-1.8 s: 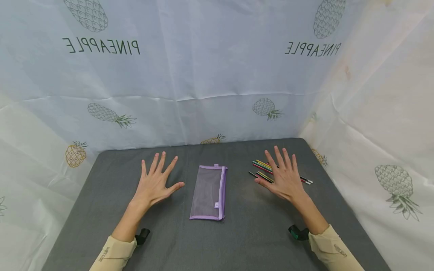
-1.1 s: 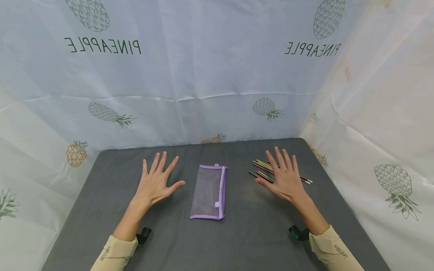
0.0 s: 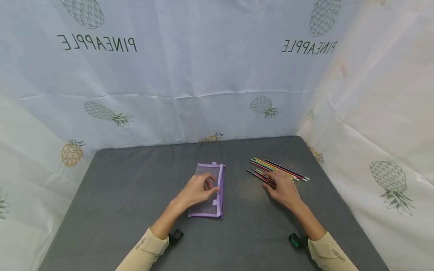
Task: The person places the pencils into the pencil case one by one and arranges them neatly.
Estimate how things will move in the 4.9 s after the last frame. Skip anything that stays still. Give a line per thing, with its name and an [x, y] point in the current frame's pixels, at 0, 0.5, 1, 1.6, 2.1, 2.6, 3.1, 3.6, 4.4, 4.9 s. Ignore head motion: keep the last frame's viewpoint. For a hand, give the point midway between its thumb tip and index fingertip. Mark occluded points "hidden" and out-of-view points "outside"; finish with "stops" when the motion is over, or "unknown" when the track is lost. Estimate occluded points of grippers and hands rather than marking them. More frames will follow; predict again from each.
dark green pencil: [267, 181] [267, 183] [265, 183] [265, 184] [253, 175] [242, 172] [232, 171] [227, 177] [221, 178] [215, 184]
right hand: [264, 181] [265, 184] [265, 184] [264, 182] [257, 178] [246, 172] [235, 170] [228, 172] [225, 176] [222, 179]

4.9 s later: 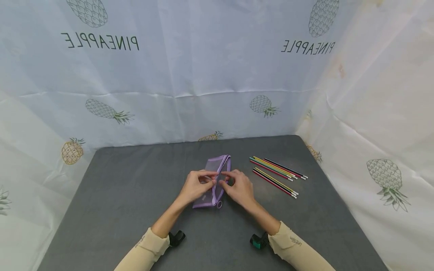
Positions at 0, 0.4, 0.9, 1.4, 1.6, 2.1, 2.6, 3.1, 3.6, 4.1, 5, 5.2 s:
red and black striped pencil: [274, 184] [274, 184] [274, 184] [274, 184] [275, 182] [280, 183] [280, 182] [273, 180] [266, 170] [253, 158] [242, 163] [240, 166]
right hand: [222, 177] [240, 167] [264, 173] [268, 181] [268, 182] [268, 182] [264, 178] [256, 170] [249, 160] [239, 147] [231, 155] [228, 158]

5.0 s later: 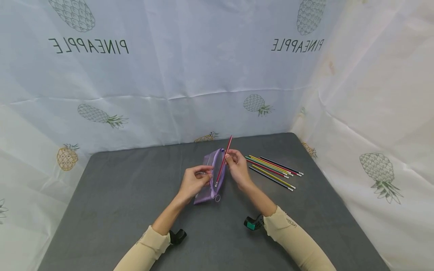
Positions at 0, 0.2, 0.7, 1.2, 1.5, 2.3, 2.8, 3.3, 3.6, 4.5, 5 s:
dark blue striped pencil: [271, 178] [271, 178] [271, 178] [271, 178] [271, 178] [262, 179] [265, 183] [256, 171] [246, 164] [220, 163] [213, 172]
right hand: [226, 154] [223, 158] [222, 165] [247, 166] [258, 174] [262, 174] [257, 166] [248, 154] [244, 146] [223, 148] [217, 159]

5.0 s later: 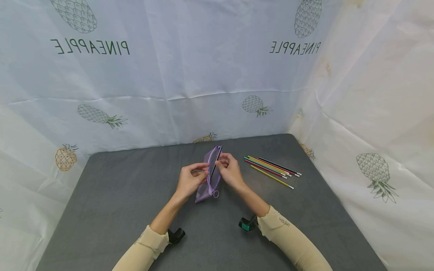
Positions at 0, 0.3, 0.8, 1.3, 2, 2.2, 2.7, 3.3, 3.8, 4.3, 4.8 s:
yellow striped pencil: [272, 177] [272, 177] [272, 177] [272, 177] [265, 175] [263, 173] [253, 165] [238, 158] [230, 152] [225, 158] [216, 164]
right hand: [217, 160] [219, 160] [235, 160] [254, 171] [264, 172] [262, 170] [250, 162] [239, 149] [234, 141] [228, 147] [221, 159]

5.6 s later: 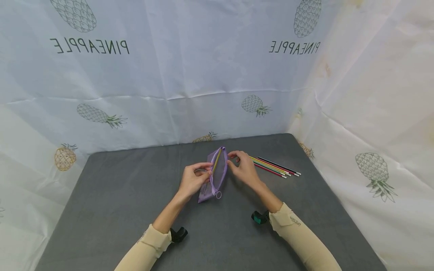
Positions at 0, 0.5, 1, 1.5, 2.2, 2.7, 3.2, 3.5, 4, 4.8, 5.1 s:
red and black striped pencil: [265, 169] [265, 169] [266, 169] [264, 170] [253, 160] [243, 156] [233, 157] [226, 166] [220, 166] [218, 167] [214, 170]
right hand: [227, 161] [246, 157] [263, 169] [259, 168] [248, 156] [238, 150] [230, 152] [224, 161] [226, 157] [224, 160] [220, 167]

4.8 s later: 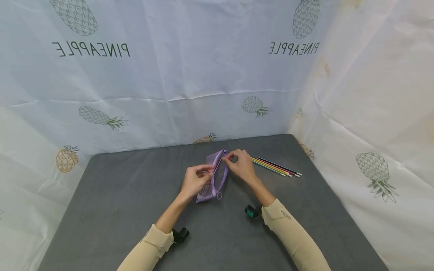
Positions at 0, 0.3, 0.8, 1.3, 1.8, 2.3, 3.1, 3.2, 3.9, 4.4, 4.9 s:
teal striped pencil: [265, 167] [265, 167] [265, 167] [265, 167] [267, 169] [265, 171] [265, 163] [263, 160] [240, 156] [226, 164] [225, 168]
right hand: [225, 161] [220, 168] [251, 163] [261, 167] [262, 168] [259, 165] [250, 155] [248, 153] [230, 152] [219, 165] [223, 165]

